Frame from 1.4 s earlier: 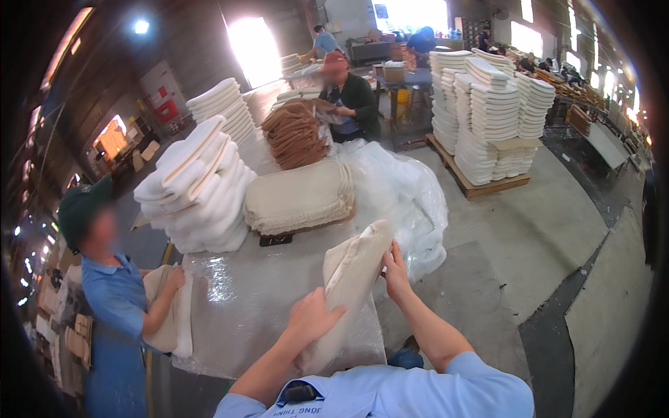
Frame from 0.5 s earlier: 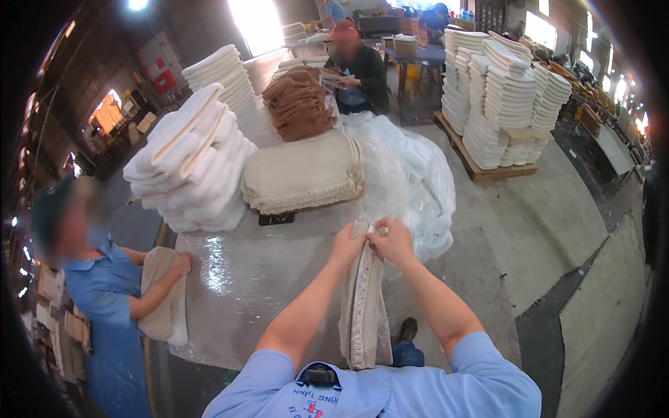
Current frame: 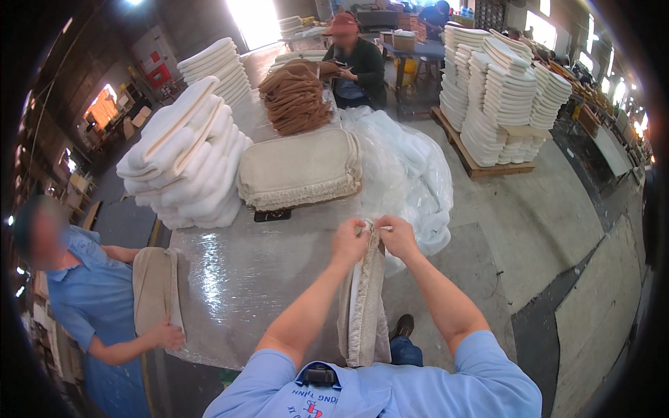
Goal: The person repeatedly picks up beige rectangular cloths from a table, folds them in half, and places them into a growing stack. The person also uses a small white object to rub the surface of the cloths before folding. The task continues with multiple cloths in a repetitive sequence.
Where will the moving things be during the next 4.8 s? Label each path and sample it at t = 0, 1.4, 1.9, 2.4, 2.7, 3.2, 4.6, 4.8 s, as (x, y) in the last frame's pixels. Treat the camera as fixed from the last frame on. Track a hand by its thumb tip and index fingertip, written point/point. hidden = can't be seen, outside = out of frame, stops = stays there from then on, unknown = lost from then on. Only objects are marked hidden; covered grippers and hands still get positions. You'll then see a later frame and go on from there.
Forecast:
beige fabric-covered cushion: (363, 295) (365, 295) (359, 293) (356, 285) (356, 283) (354, 281) (349, 278) (348, 276)
left hand: (363, 232)/(359, 224) (370, 233)/(371, 228) (367, 226)/(368, 213) (364, 223)/(368, 216) (360, 227)/(361, 223) (356, 229)/(357, 225) (371, 220)/(352, 212) (364, 223)/(345, 220)
right hand: (377, 228)/(377, 226) (374, 219)/(374, 219) (374, 231)/(379, 229) (389, 215)/(378, 215) (366, 210)/(359, 219) (362, 208)/(362, 215) (362, 204)/(349, 213) (363, 202)/(347, 209)

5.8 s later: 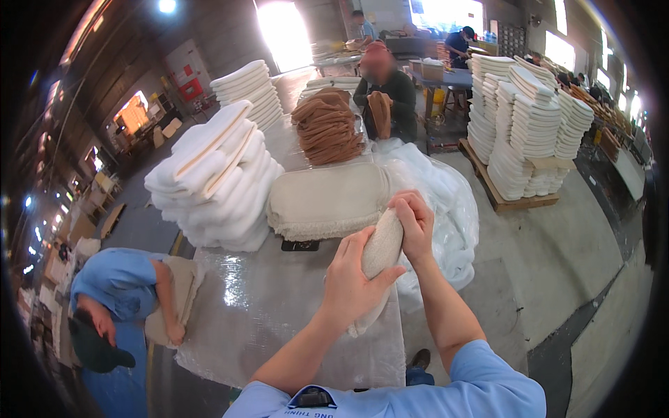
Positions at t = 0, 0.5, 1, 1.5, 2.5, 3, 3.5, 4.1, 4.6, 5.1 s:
beige fabric-covered cushion: (377, 266) (371, 275) (364, 289) (344, 337) (330, 342) (319, 331) (326, 334) (364, 330) (362, 324) (362, 318)
left hand: (393, 269)/(370, 228) (380, 294)/(360, 252) (360, 319)/(341, 277) (334, 385)/(312, 348) (310, 392)/(279, 358) (297, 374)/(264, 344) (279, 385)/(252, 358) (349, 350)/(336, 328) (403, 320)/(400, 306) (404, 324)/(400, 303)
right hand: (400, 199)/(391, 204) (396, 205)/(378, 227) (386, 222)/(368, 243) (377, 270)/(366, 284) (386, 287)/(377, 294) (357, 293)/(356, 295) (396, 270)/(386, 284) (418, 283)/(408, 294) (425, 291)/(412, 299) (427, 293)/(407, 299)

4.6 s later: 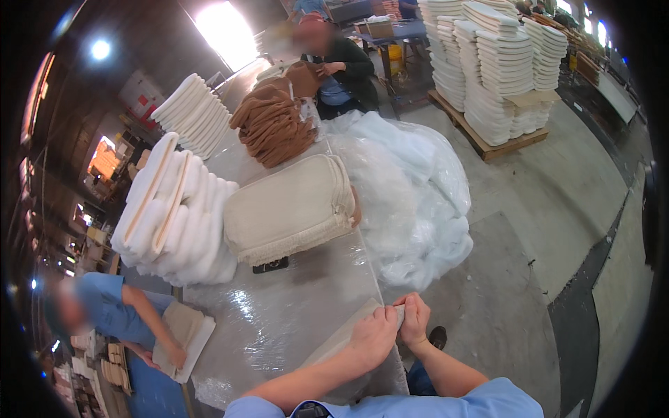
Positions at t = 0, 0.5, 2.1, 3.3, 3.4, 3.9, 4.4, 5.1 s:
beige fabric-covered cushion: (345, 345) (343, 340) (352, 345) (362, 334) (362, 336) (335, 341) (322, 312) (352, 334)
left hand: (392, 331)/(386, 317) (392, 337)/(384, 314) (390, 334)/(388, 307) (387, 340)/(377, 315) (387, 340)/(378, 312) (300, 366)/(280, 348) (325, 326)/(343, 331) (341, 314)/(331, 296)
right hand: (411, 296)/(398, 306) (413, 298)/(394, 305) (411, 291)/(388, 303) (409, 298)/(388, 310) (408, 298)/(389, 309) (394, 283)/(383, 296) (343, 234)/(330, 224) (328, 265)/(325, 252)

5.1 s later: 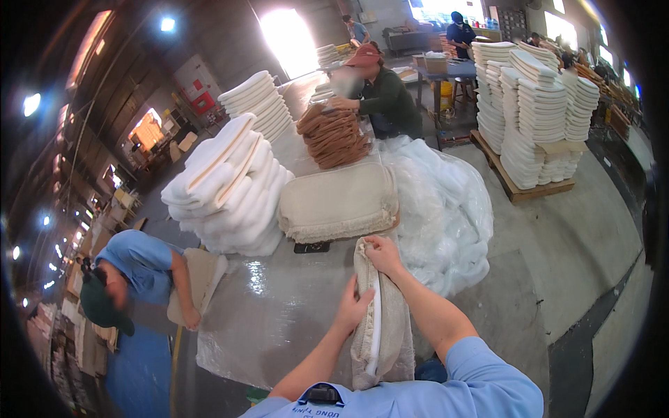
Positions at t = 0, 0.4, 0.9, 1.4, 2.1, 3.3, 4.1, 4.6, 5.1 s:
beige fabric-covered cushion: (376, 313) (382, 308) (376, 312) (370, 314) (382, 306) (379, 297) (411, 321) (368, 312) (370, 316)
left hand: (374, 289)/(365, 276) (375, 254)/(354, 239) (353, 247)/(347, 245) (360, 246)/(352, 247) (360, 241)/(354, 244) (366, 268)/(365, 252) (363, 345)/(366, 349) (350, 331)/(341, 314) (378, 306)/(373, 286)
right hand: (369, 249)/(367, 239) (365, 233)/(365, 236) (359, 246)/(356, 242) (362, 237)/(363, 238) (361, 234)/(361, 232) (376, 237)/(374, 242) (444, 243)/(436, 247) (402, 302)/(411, 297) (388, 322)/(388, 320)

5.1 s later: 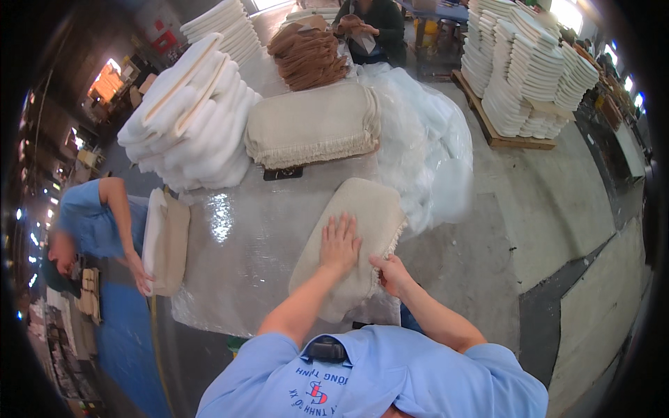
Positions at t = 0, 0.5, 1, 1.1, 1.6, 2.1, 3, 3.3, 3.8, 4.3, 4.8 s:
left hand: (359, 238)/(352, 216) (362, 273)/(360, 246) (371, 278)/(379, 256) (369, 274)/(375, 256) (319, 225)/(318, 218) (328, 214)/(324, 203) (329, 215)/(325, 204) (330, 216)/(326, 204) (331, 216)/(326, 203) stops
right hand: (370, 255)/(369, 253) (374, 272)/(370, 264) (356, 274)/(346, 261) (354, 273)/(343, 261) (351, 269)/(341, 254) (351, 267)/(341, 251) stops

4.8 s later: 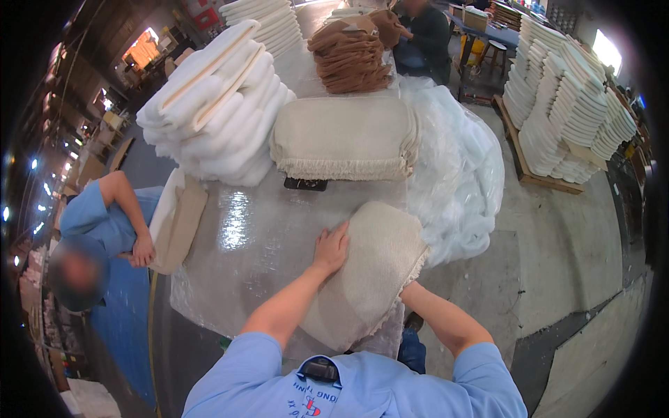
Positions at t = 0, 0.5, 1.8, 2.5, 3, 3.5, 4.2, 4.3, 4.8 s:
left hand: (347, 235)/(345, 219) (370, 217)/(371, 200) stops

